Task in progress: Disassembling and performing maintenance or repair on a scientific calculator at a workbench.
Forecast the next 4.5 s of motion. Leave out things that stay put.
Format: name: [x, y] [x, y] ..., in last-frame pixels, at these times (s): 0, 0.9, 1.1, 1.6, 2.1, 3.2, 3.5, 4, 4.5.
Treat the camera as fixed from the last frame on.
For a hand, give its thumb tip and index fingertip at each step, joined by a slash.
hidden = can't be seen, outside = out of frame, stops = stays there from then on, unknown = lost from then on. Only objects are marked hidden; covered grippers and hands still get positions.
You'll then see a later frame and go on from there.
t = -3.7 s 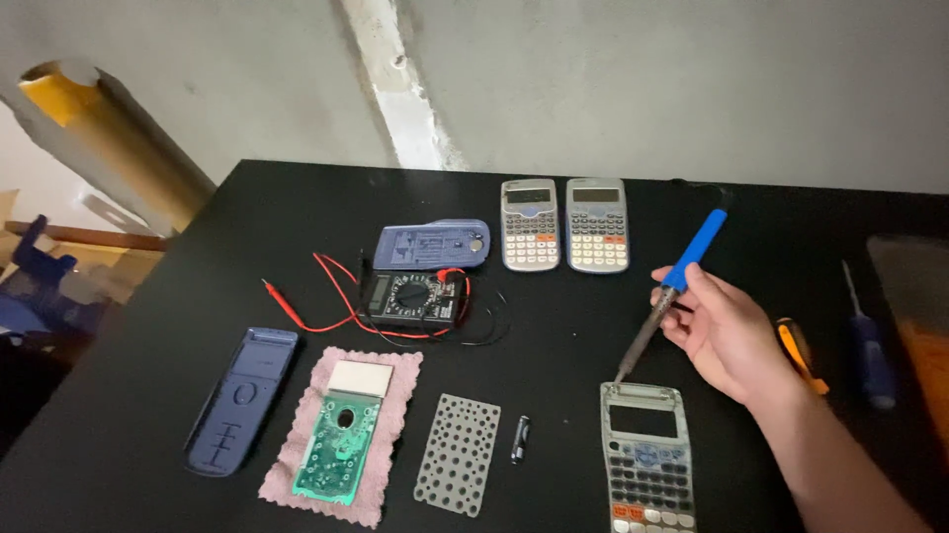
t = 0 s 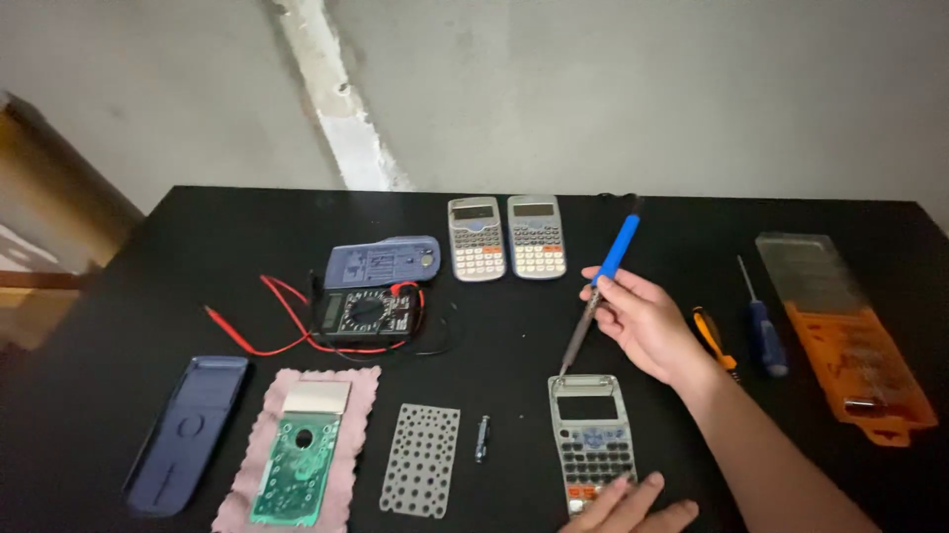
left hand: [667, 528]/[687, 506] outside/[673, 506] outside/[666, 507] [591, 475]/[572, 415] [529, 362]/[535, 336] [549, 418]/[549, 358] [548, 417]/[553, 353] [544, 417]/[547, 362] [544, 417]/[548, 364]
right hand: [606, 282]/[585, 276] [611, 274]/[590, 271] [617, 270]/[593, 265] [631, 261]/[611, 266] [622, 259]/[609, 256] stops

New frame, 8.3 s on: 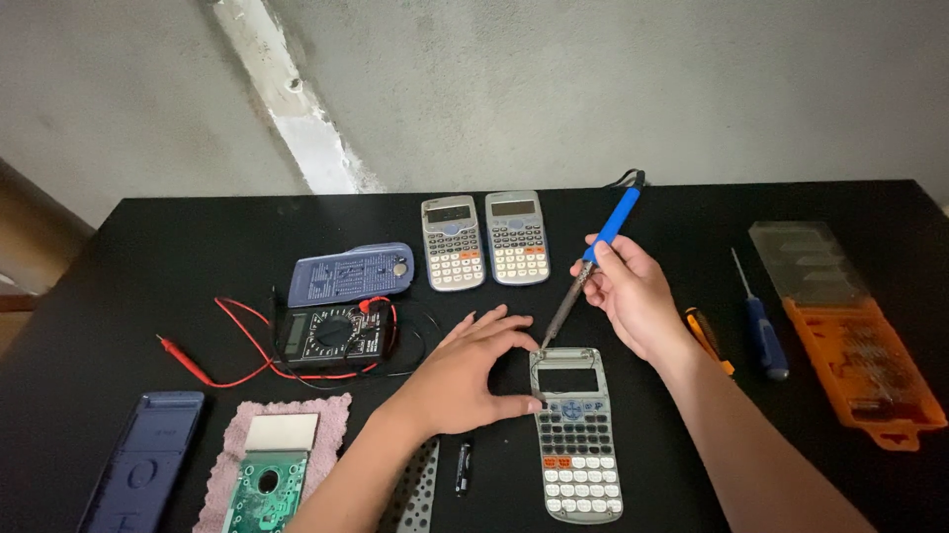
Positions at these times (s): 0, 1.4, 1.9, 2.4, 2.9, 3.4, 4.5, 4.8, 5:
blue-handled soldering iron: [590, 262] [607, 281] [608, 292] [605, 292] stops
left hand: [535, 412]/[533, 353] [533, 412]/[532, 353] [535, 411]/[533, 353] [530, 403]/[532, 346] [353, 287]/[334, 245] [370, 305]/[357, 249] [359, 302]/[352, 244] stops
right hand: [600, 241]/[588, 237] [592, 258]/[606, 258] [584, 283]/[607, 265] [579, 275]/[605, 263] [587, 260]/[606, 259] stops

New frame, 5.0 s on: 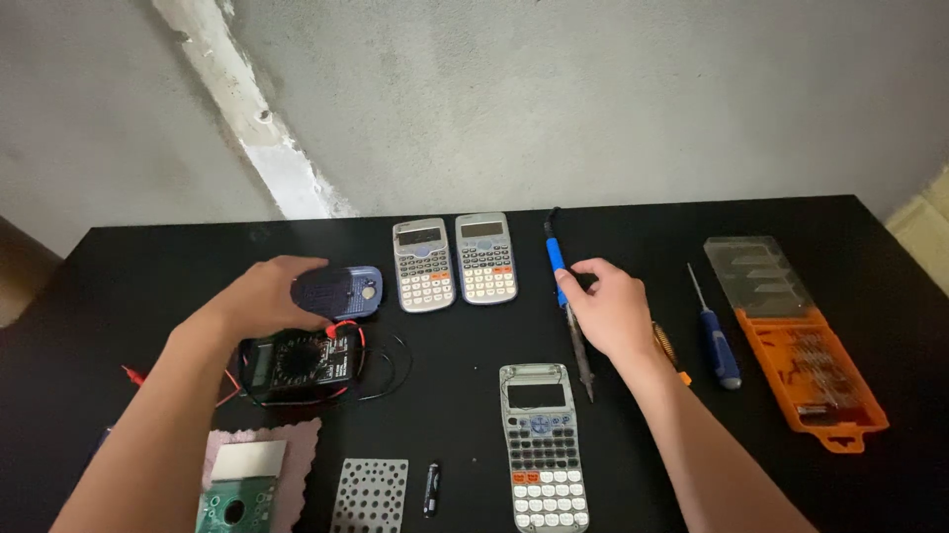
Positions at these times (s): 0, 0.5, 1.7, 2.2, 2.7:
left hand: [331, 325]/[322, 264] [347, 413]/[345, 377] [296, 418]/[270, 372] [297, 421]/[281, 392] [317, 422]/[265, 356]
right hand: [559, 276]/[574, 274] [566, 277]/[580, 275] [599, 364]/[613, 324] stops

